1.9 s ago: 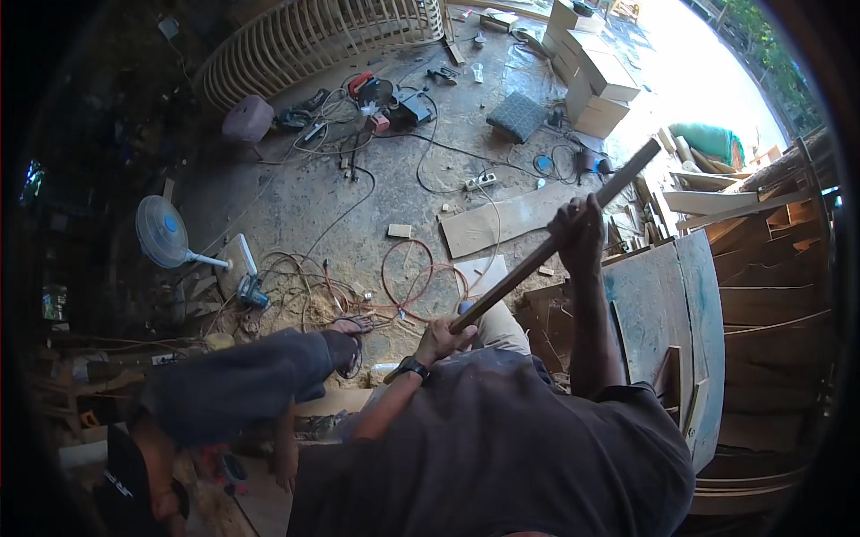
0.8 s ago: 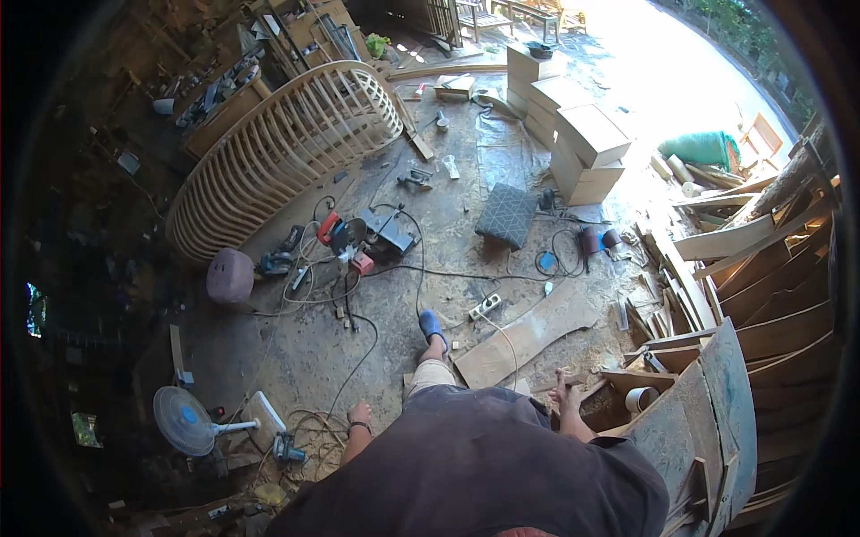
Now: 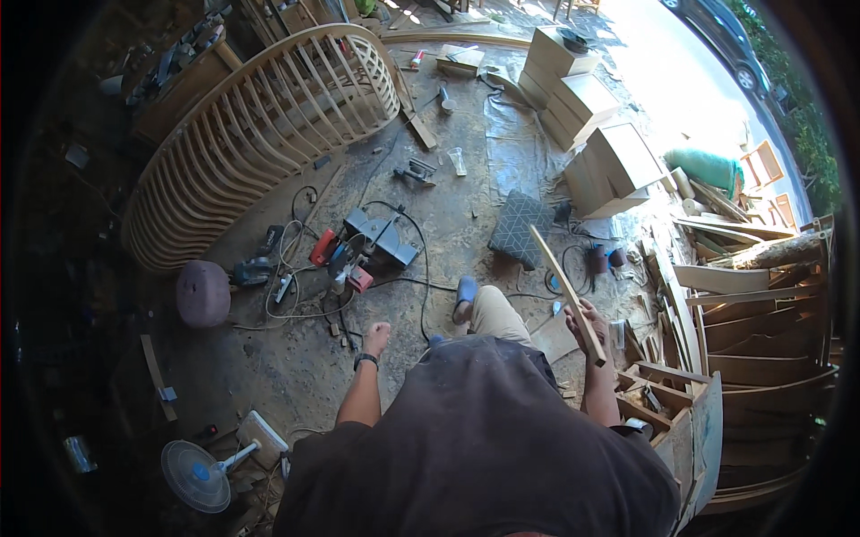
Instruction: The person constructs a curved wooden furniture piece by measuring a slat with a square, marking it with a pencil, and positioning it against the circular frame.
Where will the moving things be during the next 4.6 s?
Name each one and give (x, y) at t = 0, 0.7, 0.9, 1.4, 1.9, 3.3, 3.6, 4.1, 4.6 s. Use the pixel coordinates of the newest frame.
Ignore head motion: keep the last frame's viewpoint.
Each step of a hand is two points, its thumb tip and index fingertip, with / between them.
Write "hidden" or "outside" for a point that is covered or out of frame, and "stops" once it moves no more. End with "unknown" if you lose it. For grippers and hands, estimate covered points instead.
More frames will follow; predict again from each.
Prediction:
long thin wooden slat: (567, 294) (528, 181) (528, 175) (541, 142) (549, 109) (491, 2) outside outside outside
left hand: (386, 322)/(388, 330) (385, 229)/(386, 234) (387, 197)/(385, 204) (430, 148)/(426, 157) (424, 153)/(420, 163) (427, 41)/(429, 44) (432, 58)/(434, 63) (446, 68)/(441, 75) (407, 67)/(410, 69)
right hand: (587, 307)/(581, 298) (532, 204)/(534, 204) (538, 199)/(540, 206) (568, 152)/(565, 158) (566, 104)/(566, 106) outside outside outside outside

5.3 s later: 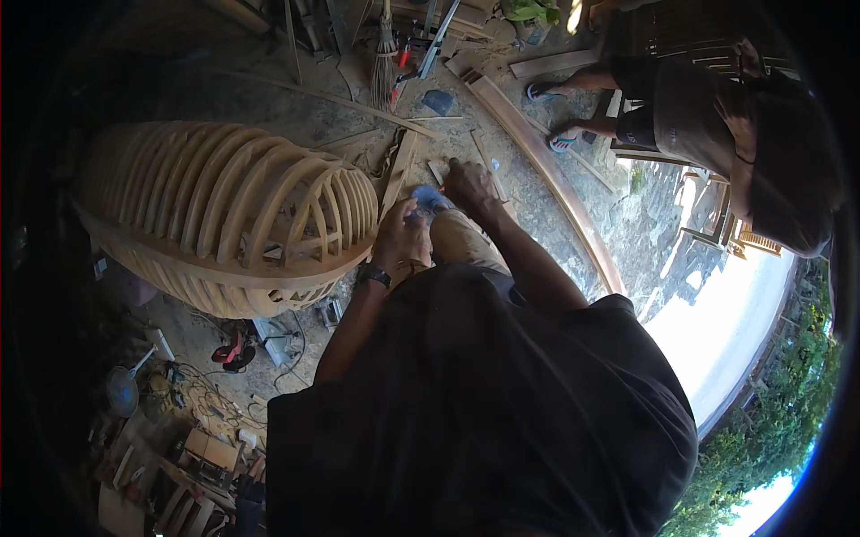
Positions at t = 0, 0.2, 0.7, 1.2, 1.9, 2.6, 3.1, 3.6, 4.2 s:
long thin wooden slat: (438, 175) (424, 175) (389, 159) (394, 184) (373, 205) (376, 244) (372, 238) (332, 248) (296, 240)
metal try square: (504, 234) (504, 234) (504, 234) (512, 244) (423, 125) (427, 194) (427, 194) (427, 194) hidden
left hand: (420, 218)/(411, 199) (421, 207)/(412, 189) (335, 184)/(343, 179) (325, 183)/(337, 183) (349, 255)/(353, 243) (341, 294)/(334, 272) (366, 241)/(346, 237) (343, 232)/(332, 233) (345, 226)/(338, 239)
right hand: (449, 176)/(452, 171) (393, 196)/(403, 190) (495, 240)/(499, 248) (479, 241)/(486, 247) (409, 146)/(409, 138) (380, 221)/(370, 217) (343, 266)/(335, 262) (299, 271)/(274, 257) (307, 240)/(283, 236)

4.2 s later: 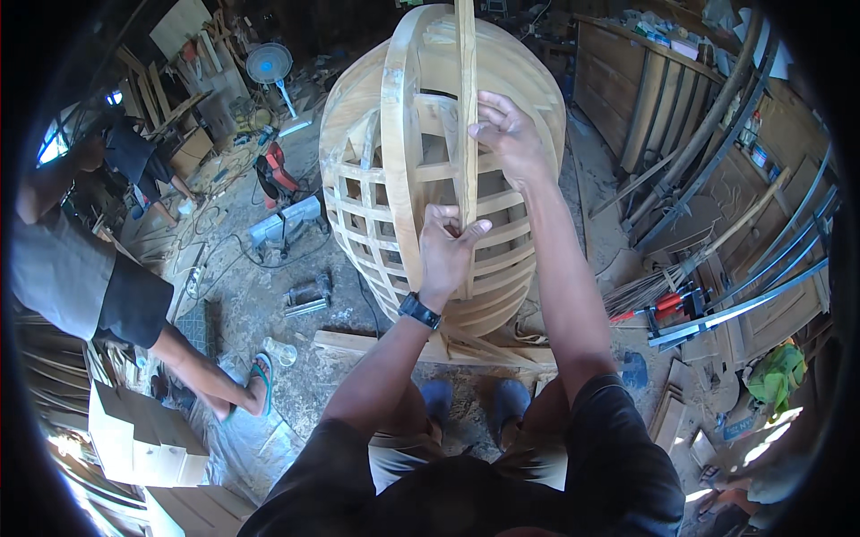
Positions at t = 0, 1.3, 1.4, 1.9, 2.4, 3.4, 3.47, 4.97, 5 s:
long thin wooden slat: (468, 114) (470, 159) (468, 159) (464, 160) (462, 163) (458, 159) (458, 157) (454, 147) (455, 147)
left hand: (486, 222)/(460, 215) (468, 239)/(464, 229) stops
right hand: (470, 128)/(474, 95) (474, 94)/(475, 59) (471, 94)/(471, 61) (451, 107)/(461, 79) (448, 109)/(457, 85) (459, 147)/(455, 130) stops

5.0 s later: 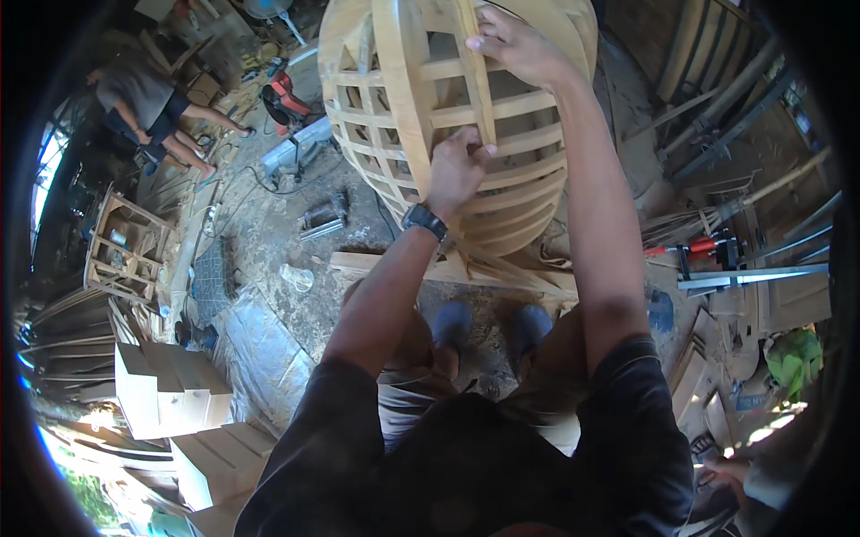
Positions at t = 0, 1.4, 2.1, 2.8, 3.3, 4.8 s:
long thin wooden slat: (470, 43) outside outside (482, 27) (486, 26) (472, 34)
left hand: (492, 147)/(483, 142) (472, 137)/(454, 119) (479, 145)/(471, 132) (497, 152)/(487, 132) stops
right hand: (471, 42)/(468, 21) (455, 50)/(462, 29) (463, 71)/(477, 42) (487, 60)/(477, 41) (473, 57)/(474, 39) (465, 52)/(480, 36)

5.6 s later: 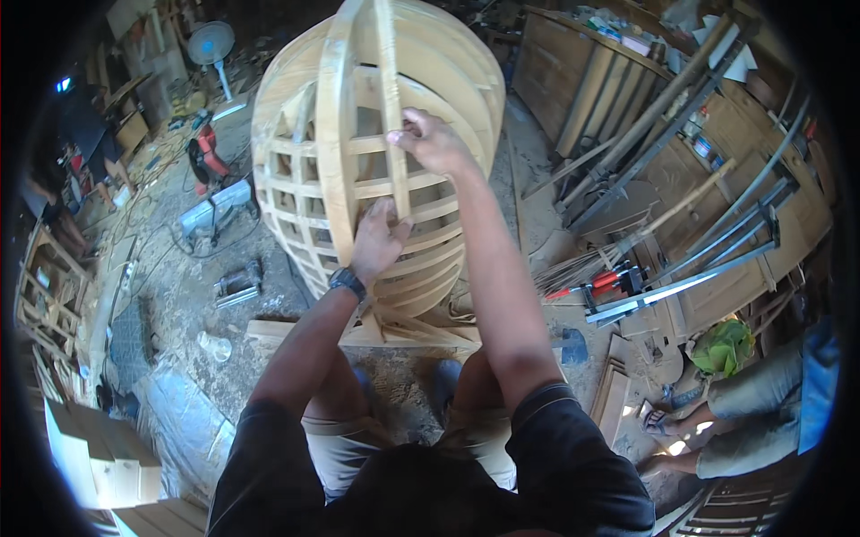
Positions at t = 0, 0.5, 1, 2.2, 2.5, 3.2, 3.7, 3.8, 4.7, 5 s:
long thin wooden slat: (391, 101) (385, 111) (401, 102) (398, 121) (399, 120) (391, 125) (393, 126) (392, 126) (387, 118) (387, 106)
left hand: (406, 221)/(398, 207) (401, 221)/(392, 213) (411, 217)/(397, 207) (410, 219)/(397, 209) (411, 219)/(400, 208) (401, 153)/(380, 126) (399, 161)/(379, 142) (399, 167)/(377, 152) (399, 177)/(383, 165) (410, 180)/(387, 167)

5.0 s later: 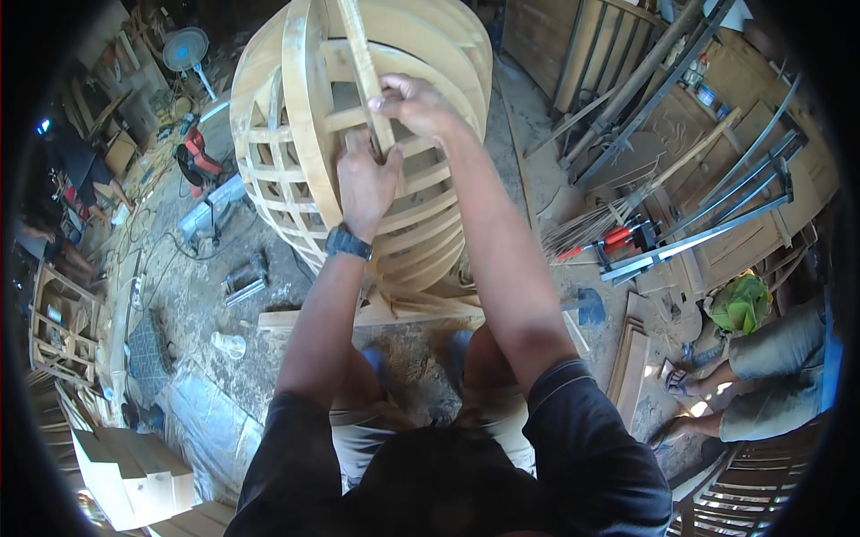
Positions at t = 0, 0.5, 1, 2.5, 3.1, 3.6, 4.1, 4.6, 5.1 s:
long thin wooden slat: (365, 70) (373, 81) (384, 101) (358, 56) (345, 34) (344, 18) (372, 72) (368, 97) (339, 24)
left hand: (400, 143)/(373, 133) (394, 144)/(374, 130) (400, 141)/(381, 127) (396, 145)/(373, 133) (391, 146)/(371, 135) (389, 146)/(370, 133) (396, 146)/(378, 132) (394, 138)/(369, 131) (384, 69)/(360, 72)
right hand: (366, 104)/(371, 94) (366, 99)/(375, 88) (370, 96)/(390, 70) (361, 106)/(379, 78) (362, 109)/(374, 80) (360, 106)/(373, 81) (363, 103)/(385, 88) (357, 96)/(374, 74) (313, 60)/(325, 60)

